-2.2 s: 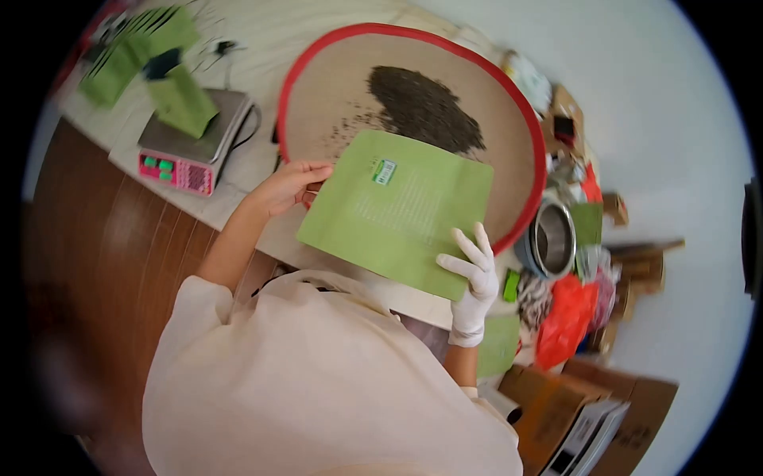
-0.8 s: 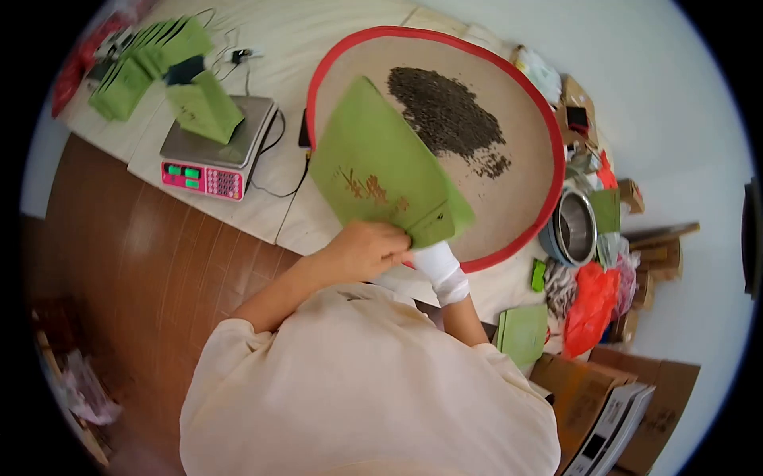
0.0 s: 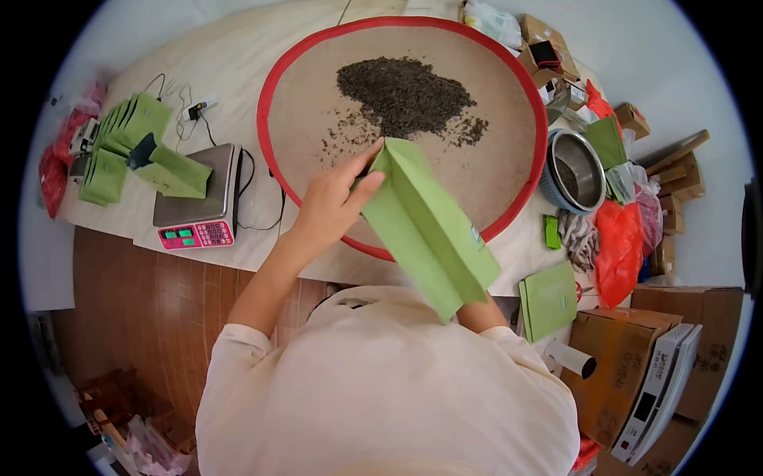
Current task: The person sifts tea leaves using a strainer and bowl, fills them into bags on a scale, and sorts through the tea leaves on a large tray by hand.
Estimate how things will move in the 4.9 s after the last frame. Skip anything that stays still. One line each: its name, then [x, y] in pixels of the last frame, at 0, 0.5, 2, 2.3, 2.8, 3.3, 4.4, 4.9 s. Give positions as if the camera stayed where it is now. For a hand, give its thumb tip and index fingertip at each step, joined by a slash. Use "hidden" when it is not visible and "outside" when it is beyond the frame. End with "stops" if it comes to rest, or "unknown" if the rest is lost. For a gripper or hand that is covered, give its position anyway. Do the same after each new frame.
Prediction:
green foil-lined tea pouch: [427, 226] [487, 214] [165, 290] [141, 316] [128, 292] [119, 273] [113, 259] [113, 246]
left hand: [382, 177]/[377, 149] [464, 207]/[474, 185] [187, 350]/[157, 328] [146, 350]/[133, 333] [118, 313]/[115, 301] [109, 292]/[107, 280] [98, 271]/[99, 262] [98, 251]/[102, 242]
right hand: [406, 217]/[398, 196] [480, 207]/[470, 190] [169, 286]/[170, 280] [154, 338]/[155, 336] [144, 163]/[147, 164] [176, 174]/[179, 172] [135, 153]/[139, 156] [98, 186]/[99, 192]

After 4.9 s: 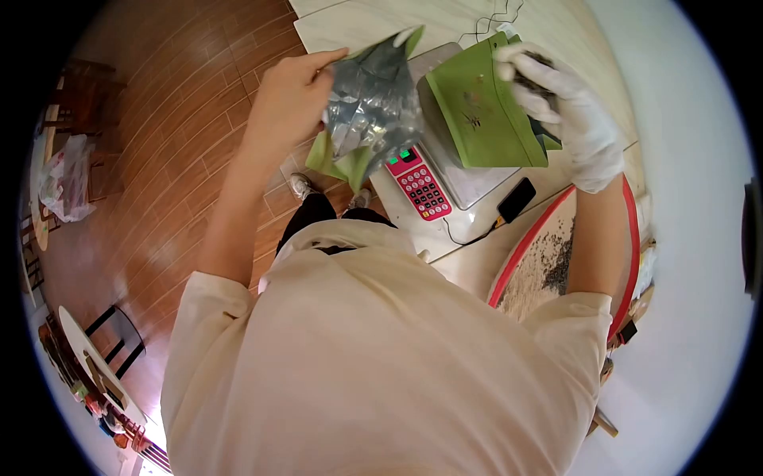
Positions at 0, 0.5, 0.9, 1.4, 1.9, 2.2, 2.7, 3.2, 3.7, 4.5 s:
green foil-lined tea pouch: [367, 109] [362, 129] [348, 110] [344, 93] [333, 104] [348, 94] [405, 106] [392, 110] [395, 73] [451, 78]
green foil-lined tea pouch: [486, 105] [486, 105] [486, 105] [486, 105] [486, 105] [486, 105] [486, 105] [486, 105] [486, 105] [618, 42]
left hand: [328, 69]/[344, 55] [337, 65]/[355, 63] [317, 58]/[328, 60] [307, 62]/[318, 61] [296, 79]/[310, 68] [313, 63]/[325, 55] [393, 49]/[393, 59] [377, 42]/[372, 55] [357, 38]/[362, 51] [485, 56]/[480, 51]
right hand: [520, 65]/[497, 61] [353, 112]/[358, 104] [347, 89]/[341, 84] [532, 75]/[529, 83] [471, 89]/[477, 91] [505, 87]/[503, 87] [517, 47]/[493, 49] [406, 76]/[404, 74] [549, 115]/[587, 93] unknown

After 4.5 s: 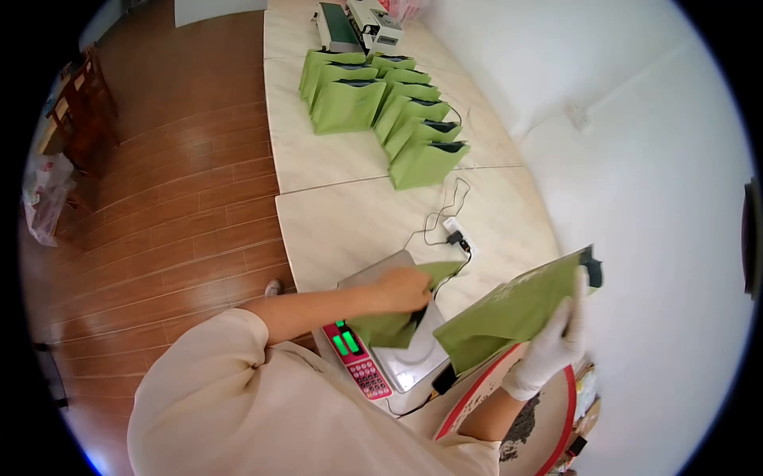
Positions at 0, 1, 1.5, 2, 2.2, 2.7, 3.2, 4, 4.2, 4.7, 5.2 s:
green foil-lined tea pouch: [399, 313] [393, 298] stops
green foil-lined tea pouch: [519, 309] [352, 114] [344, 113] [344, 113] [344, 113] [344, 113] [344, 113] [344, 113] [344, 113] hidden hidden
pile of dried tea leaves: [522, 426] [522, 426] [522, 426] [522, 426] [522, 426] [522, 426] [522, 426] [522, 426] [522, 426] [511, 421] [503, 413]
left hand: [427, 295]/[424, 285] [272, 183]/[274, 187] [311, 221]/[309, 228] [311, 280]/[308, 281] [294, 330]/[290, 327] [287, 447]/[288, 439] outside [445, 453]/[456, 446] [443, 456]/[452, 447] [441, 449]/[445, 442] [427, 449]/[433, 445]
right hand: [567, 296]/[580, 268] [337, 108]/[347, 96] [312, 218]/[318, 208] [295, 302]/[302, 293] [294, 362]/[302, 353] [286, 457]/[296, 452] outside outside [507, 458]/[518, 457] [511, 410]/[522, 402] [542, 409]/[545, 403]

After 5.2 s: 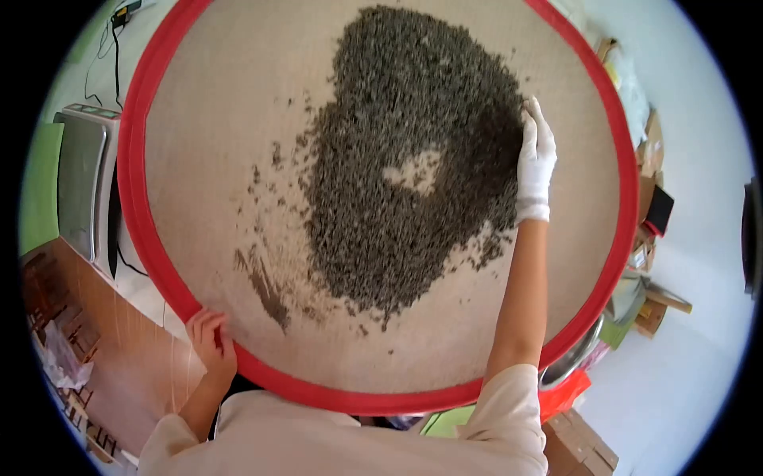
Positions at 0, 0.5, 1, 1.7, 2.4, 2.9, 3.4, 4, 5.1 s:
pile of dried tea leaves: [411, 161] [396, 149] [367, 169] [382, 202] [375, 210] [373, 206] [376, 213] [365, 228] [336, 286]
left hand: [220, 330]/[223, 318] [220, 329]/[225, 318] [220, 325]/[224, 317] [222, 326]/[226, 317] [221, 326]/[227, 318] [220, 326]/[226, 319] [219, 323]/[226, 317] [216, 336]/[213, 325] [286, 362]/[289, 358]
right hand: [526, 118]/[530, 99] [426, 15]/[417, 9] [417, 6]/outside [486, 36]/[479, 26] [453, 36]/[448, 18] [476, 81]/[461, 79] [451, 175]/[421, 162] [494, 202]/[494, 176] [223, 112]/[251, 94]

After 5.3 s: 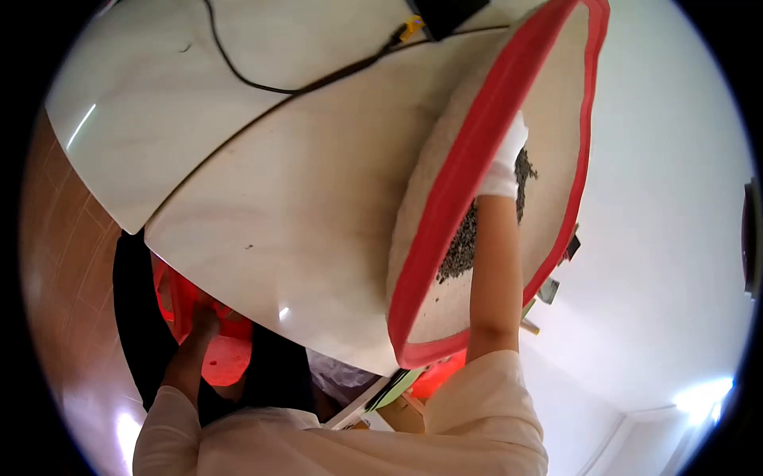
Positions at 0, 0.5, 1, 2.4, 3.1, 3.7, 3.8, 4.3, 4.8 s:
pile of dried tea leaves: [467, 232] [499, 227] [500, 284] [503, 242] [515, 261] [516, 292] [511, 293] [494, 263] [504, 285]
red plastic stool: [209, 327] [217, 298] [314, 385] hidden hidden hidden hidden hidden hidden
left hand: [213, 310]/[214, 304] [247, 264]/[245, 247] [296, 410]/[294, 390] [547, 255]/[535, 147] [463, 119]/[443, 61] unknown
right hand: [489, 93]/[493, 94] [526, 274]/[539, 261] [449, 333]/[451, 322] [479, 212]/[499, 180] [496, 284]/[501, 269] [467, 319]/[474, 300] [468, 322]/[490, 295] [434, 276]/[452, 258] [489, 285]/[492, 274]

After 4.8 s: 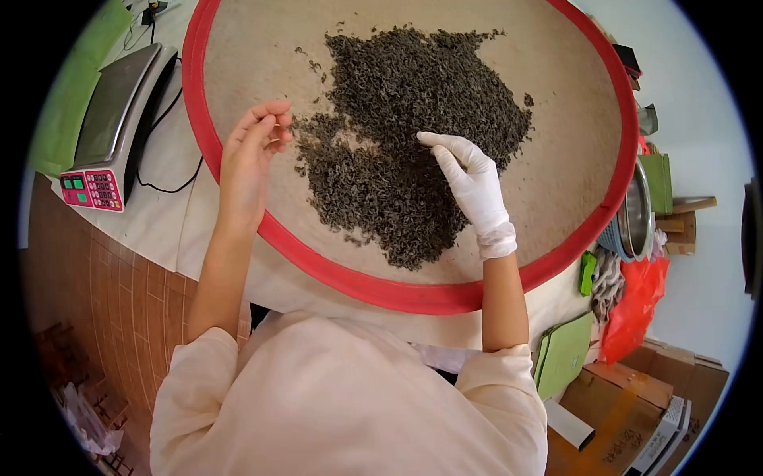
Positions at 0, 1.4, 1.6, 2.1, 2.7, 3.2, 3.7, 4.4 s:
pile of dried tea leaves: [405, 133] [414, 145] stops
left hand: [268, 117]/[286, 108] [273, 112]/[291, 104] [276, 113]/[290, 105] [285, 119]/[303, 109] [342, 155]/[381, 160] [288, 136]/[304, 118] [305, 146]/[318, 125] [306, 151]/[318, 132]
right hand: [435, 151]/[425, 139] [472, 159]/[468, 152] [418, 199]/[419, 188] [418, 191]/[421, 187] [436, 161]/[424, 153] [483, 164]/[470, 150] [418, 167]/[456, 116] [468, 149]/[474, 140]

